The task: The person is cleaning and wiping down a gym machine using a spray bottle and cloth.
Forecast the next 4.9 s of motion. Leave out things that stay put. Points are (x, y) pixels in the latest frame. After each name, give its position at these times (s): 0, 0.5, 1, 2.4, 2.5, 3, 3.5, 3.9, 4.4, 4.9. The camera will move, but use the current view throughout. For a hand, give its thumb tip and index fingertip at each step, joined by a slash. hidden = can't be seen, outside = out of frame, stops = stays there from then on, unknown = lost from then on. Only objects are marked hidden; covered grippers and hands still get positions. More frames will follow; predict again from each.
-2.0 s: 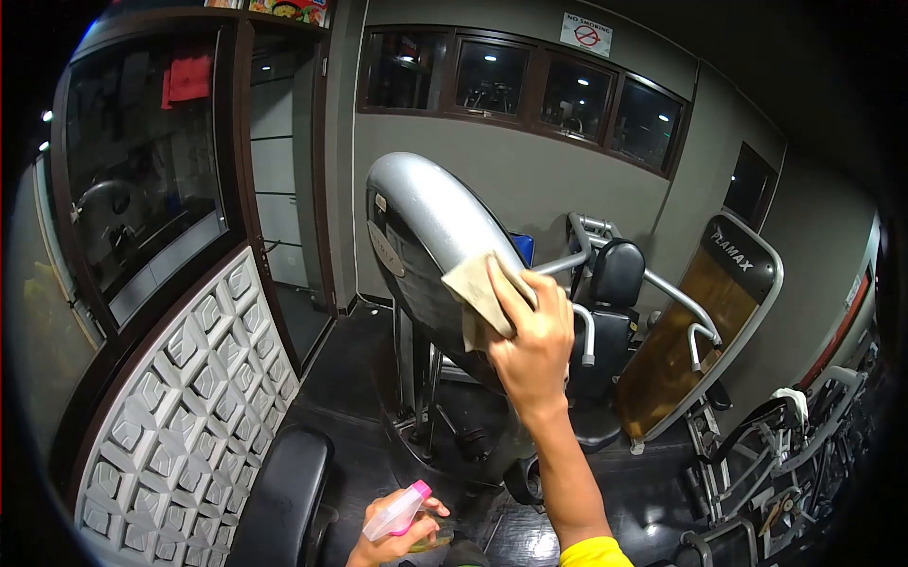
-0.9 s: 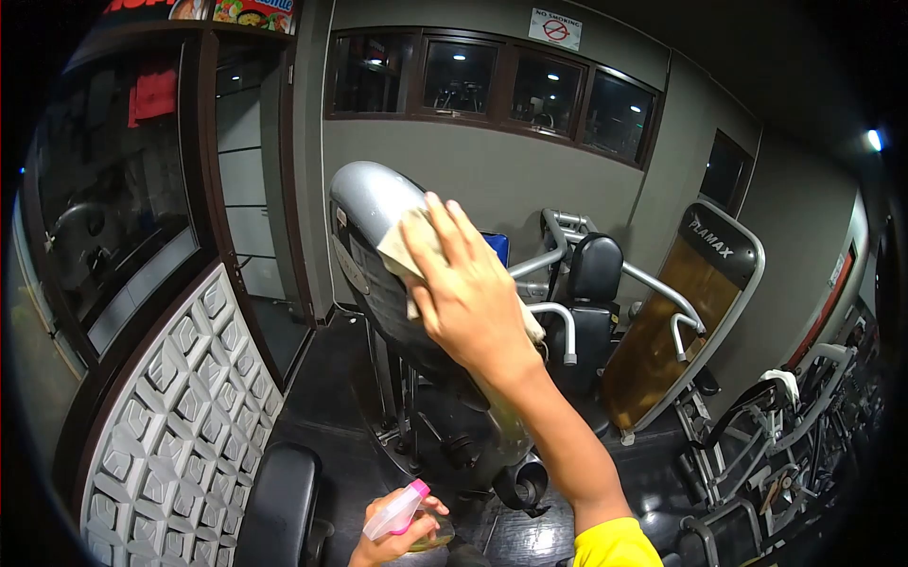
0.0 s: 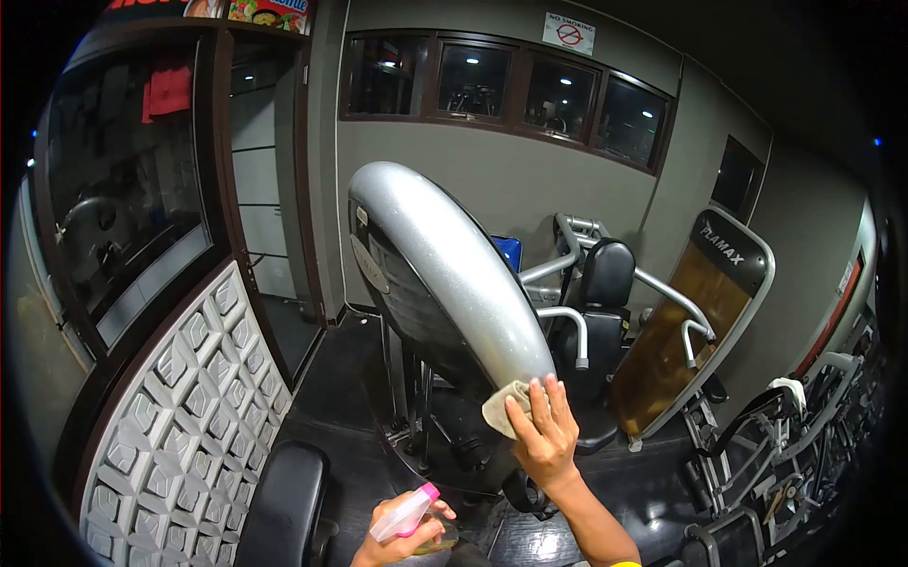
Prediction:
clear spray bottle with pink nozzle: (409, 519) (397, 530) (345, 516) (317, 285) (315, 280) (316, 251) (314, 260) (316, 251) (313, 238) (309, 245)
beige cleaning cloth: (511, 408) (419, 230) (490, 329) (366, 184) (361, 181) (352, 169) (351, 172) (352, 179) (361, 214) (351, 234)
left hand: (437, 525)/(436, 507) (428, 533)/(429, 513) (377, 521)/(375, 501) (333, 286)/(343, 267) (328, 282)/(339, 264) (325, 252)/(339, 242) (324, 264)/(334, 251) (324, 255)/(334, 243) (318, 243)/(327, 236) (314, 247)/(319, 248)
right hand: (524, 415)/(503, 398) (438, 242)/(427, 194) (513, 357)/(487, 301) (381, 192)/(362, 161) (374, 189)/(358, 159) (359, 182)/(349, 155) (355, 189)/(344, 169) (338, 202)/(341, 185) (348, 230)/(354, 211) (348, 245)/(350, 228)

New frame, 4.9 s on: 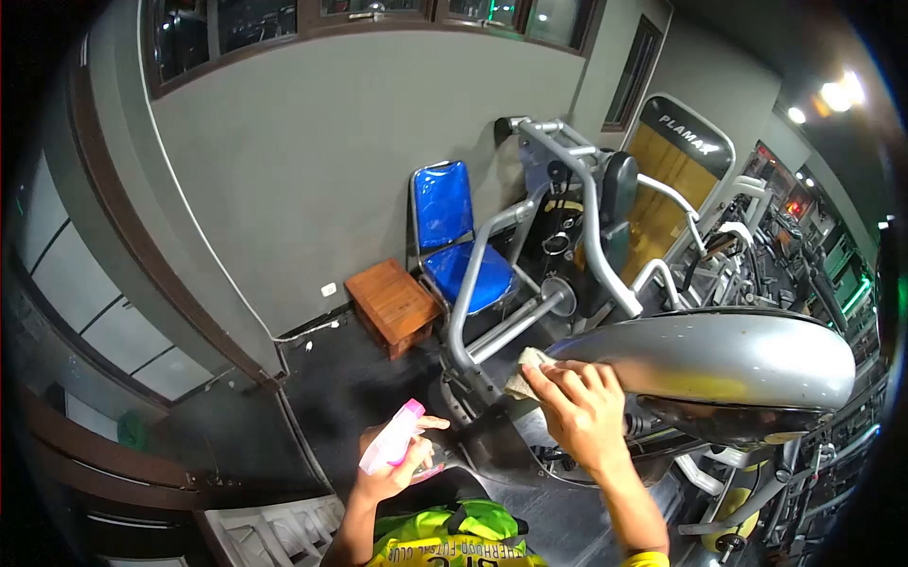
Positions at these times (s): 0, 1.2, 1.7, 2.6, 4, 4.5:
clear spray bottle with pink nozzle: (397, 441) (365, 269) (392, 234) (428, 304) (411, 310) (413, 294)
beige cleaning cloth: (532, 373) (459, 284) (447, 295) (451, 376) (472, 366) (474, 362)
left hand: (424, 441)/(432, 430) (377, 274)/(383, 266) (401, 240)/(404, 238) (433, 311)/(431, 310) (416, 319)/(420, 321) (417, 303)/(421, 305)
right hand: (548, 399)/(531, 368) (483, 272)/(466, 268) (461, 292)/(458, 296) (468, 392)/(465, 371) (455, 368)/(477, 363) (458, 366)/(479, 363)

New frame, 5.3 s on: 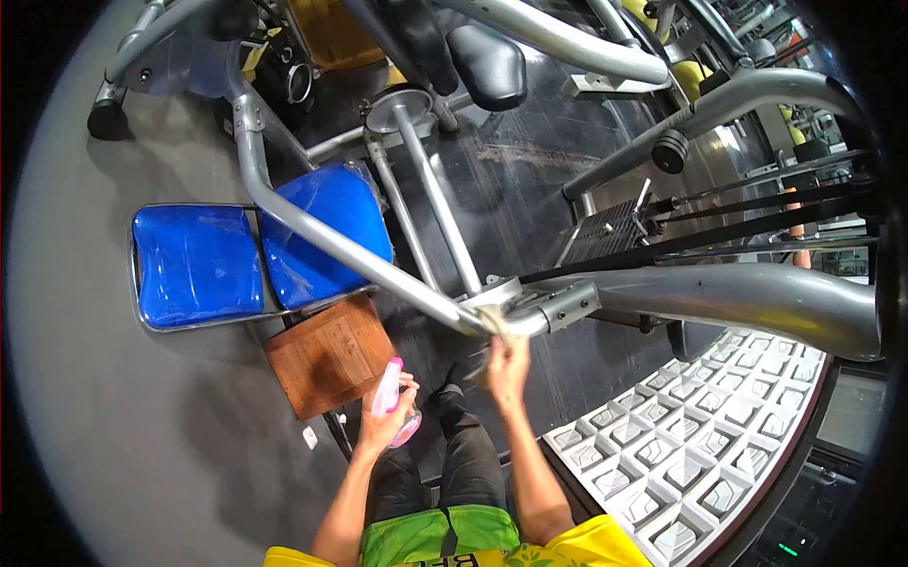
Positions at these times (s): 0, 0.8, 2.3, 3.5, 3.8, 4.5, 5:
clear spray bottle with pink nozzle: (390, 398) (470, 402) (509, 398) (532, 369) (545, 353) (526, 414) (534, 429)
beige cleaning cloth: (492, 329) (572, 282) (594, 319) (582, 380) (591, 381) (548, 347) (583, 302)
left hand: (413, 391)/(410, 376) (493, 404)/(491, 391) (529, 403)/(529, 392) (545, 374)/(543, 368) (555, 360)/(553, 353) (536, 419)/(538, 409) (541, 436)/(542, 425)
right hand: (496, 342)/(505, 318) (572, 290)/(568, 275) (598, 336)/(602, 310) (589, 382)/(596, 372) (598, 383)/(602, 374) (551, 354)/(556, 343) (577, 331)/(580, 309)

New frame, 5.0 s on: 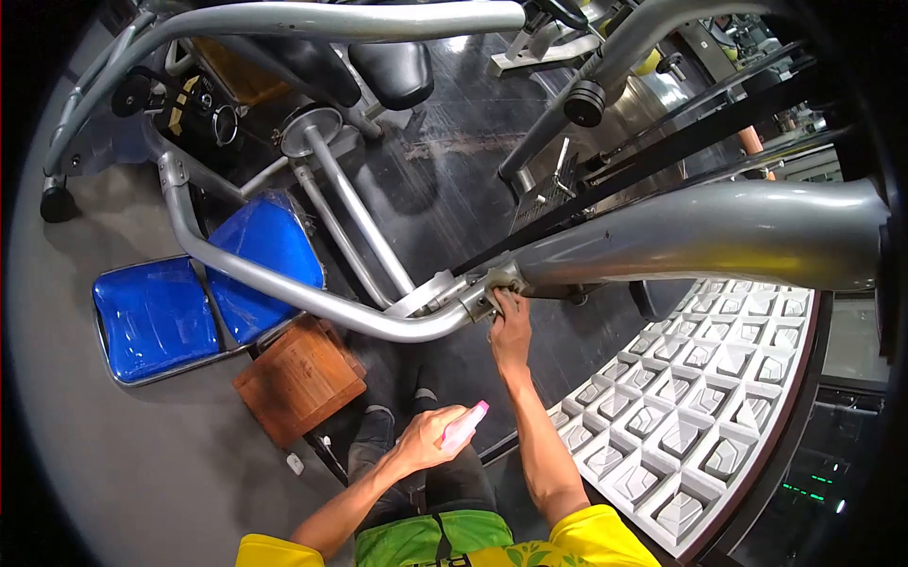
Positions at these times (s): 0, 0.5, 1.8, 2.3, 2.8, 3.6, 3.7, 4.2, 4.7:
clear spray bottle with pink nozzle: (461, 428) (460, 429) (453, 425) (436, 423) (422, 430) (408, 416) (410, 411) (415, 411) (401, 414)
beige cleaning cloth: (501, 283) (483, 284) (496, 258) (498, 261) (515, 337) (510, 284) (490, 280) (490, 249) (443, 310)
left hand: (470, 434)/(469, 423) (470, 435)/(472, 421) (473, 428)/(475, 415) (458, 421)/(462, 412) (446, 425)/(448, 414) (434, 412)/(435, 399) (436, 409)/(436, 395) (441, 412)/(440, 395) (425, 411)/(424, 397)
right hand: (501, 315)/(499, 291) (495, 307)/(487, 285) (494, 267)/(487, 258) (501, 275)/(491, 259) (523, 329)/(521, 311) (519, 299)/(516, 272) (500, 299)/(494, 275) (504, 268)/(494, 247) (468, 333)/(446, 313)

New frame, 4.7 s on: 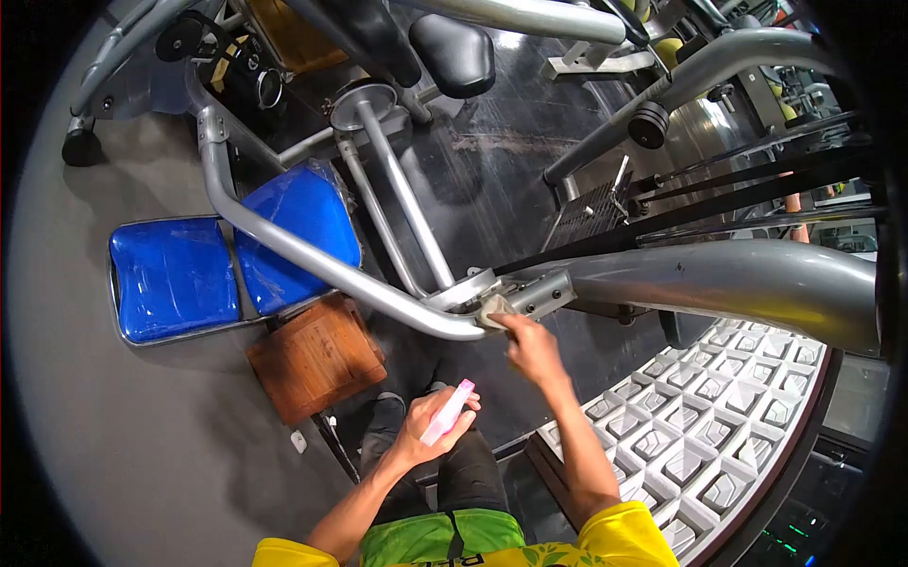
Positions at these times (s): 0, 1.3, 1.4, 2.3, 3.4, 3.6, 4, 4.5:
clear spray bottle with pink nozzle: (445, 415) (451, 413) (451, 411) (447, 420) (441, 408) (446, 403) (476, 391) (493, 387)
beige cleaning cloth: (494, 312) (552, 293) (539, 291) (552, 308) (551, 337) (521, 343) (532, 391) (562, 359)
left hand: (471, 415)/(472, 401) (476, 411)/(480, 403) (475, 407)/(479, 399) (470, 417)/(473, 409) (465, 410)/(464, 403) (469, 402)/(468, 395) (493, 392)/(491, 386) (509, 393)/(505, 382)
right hand: (516, 339)/(497, 315) (554, 324)/(554, 292) (542, 321)/(537, 291) (544, 322)/(561, 308) (565, 342)/(574, 322) (530, 349)/(533, 328) (544, 388)/(553, 371) (572, 360)/(576, 348)

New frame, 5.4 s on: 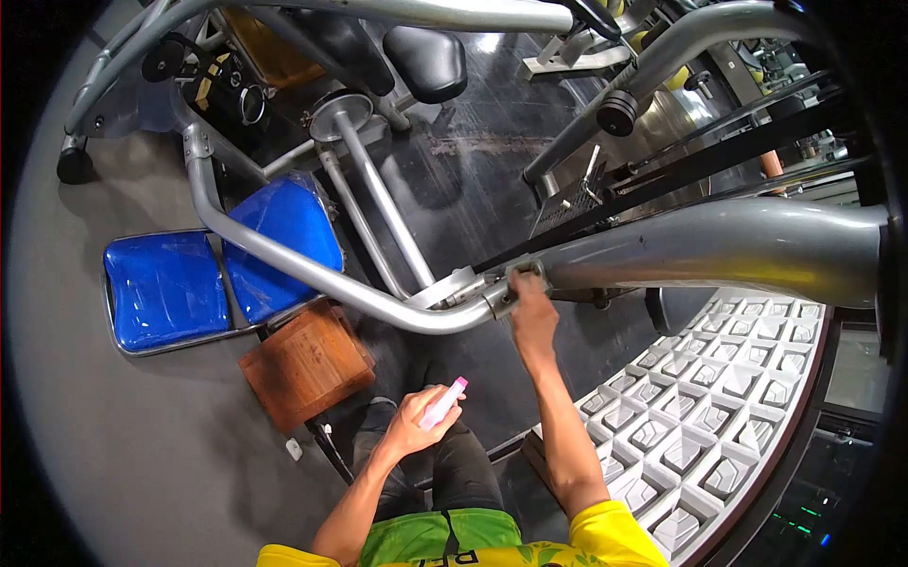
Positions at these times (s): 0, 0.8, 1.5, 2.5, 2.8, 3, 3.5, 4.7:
clear spray bottle with pink nozzle: (441, 407) (415, 394) (355, 397) (362, 378) (379, 367) (387, 365) (426, 366) (375, 388)
beige cleaning cloth: (524, 276) (444, 303) (434, 319) (397, 303) (407, 312) (421, 308) (450, 300) (439, 274)
left hand: (458, 410)/(460, 398) (436, 395)/(436, 384) (375, 393)/(375, 384) (383, 370)/(379, 361) (398, 360)/(387, 336) (411, 362)/(401, 336) (455, 368)/(453, 332) (396, 379)/(382, 345)
right hand: (527, 304)/(522, 275) (461, 299)/(462, 296) (421, 303)/(426, 300) (404, 299)/(400, 291) (412, 306)/(414, 305) (441, 303)/(437, 295) (478, 251)/(476, 255) (445, 303)/(447, 288)

